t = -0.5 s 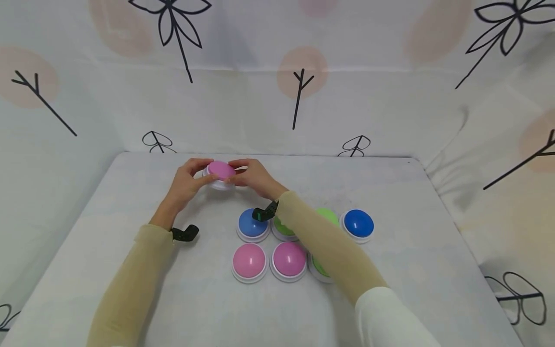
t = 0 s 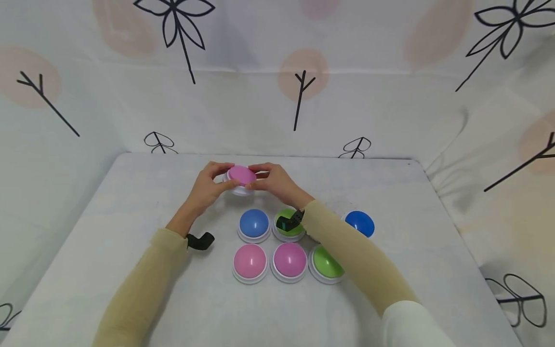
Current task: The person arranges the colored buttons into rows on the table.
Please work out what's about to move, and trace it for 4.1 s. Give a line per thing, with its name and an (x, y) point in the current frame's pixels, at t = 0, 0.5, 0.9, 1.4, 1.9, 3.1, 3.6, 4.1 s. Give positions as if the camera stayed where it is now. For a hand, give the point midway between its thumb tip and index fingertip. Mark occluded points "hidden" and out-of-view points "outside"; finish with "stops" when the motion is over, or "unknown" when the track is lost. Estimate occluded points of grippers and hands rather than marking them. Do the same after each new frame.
pink button with white base: (241, 178) (261, 185) (277, 191) (294, 202) (310, 208) (353, 233) (372, 250) (371, 261)
left hand: (244, 173) (265, 181) (280, 189) (297, 199) (314, 204) (359, 230) (376, 246) (375, 256)
right hand: (254, 177) (274, 184) (291, 189) (308, 200) (324, 206) (368, 232) (386, 248) (383, 259)

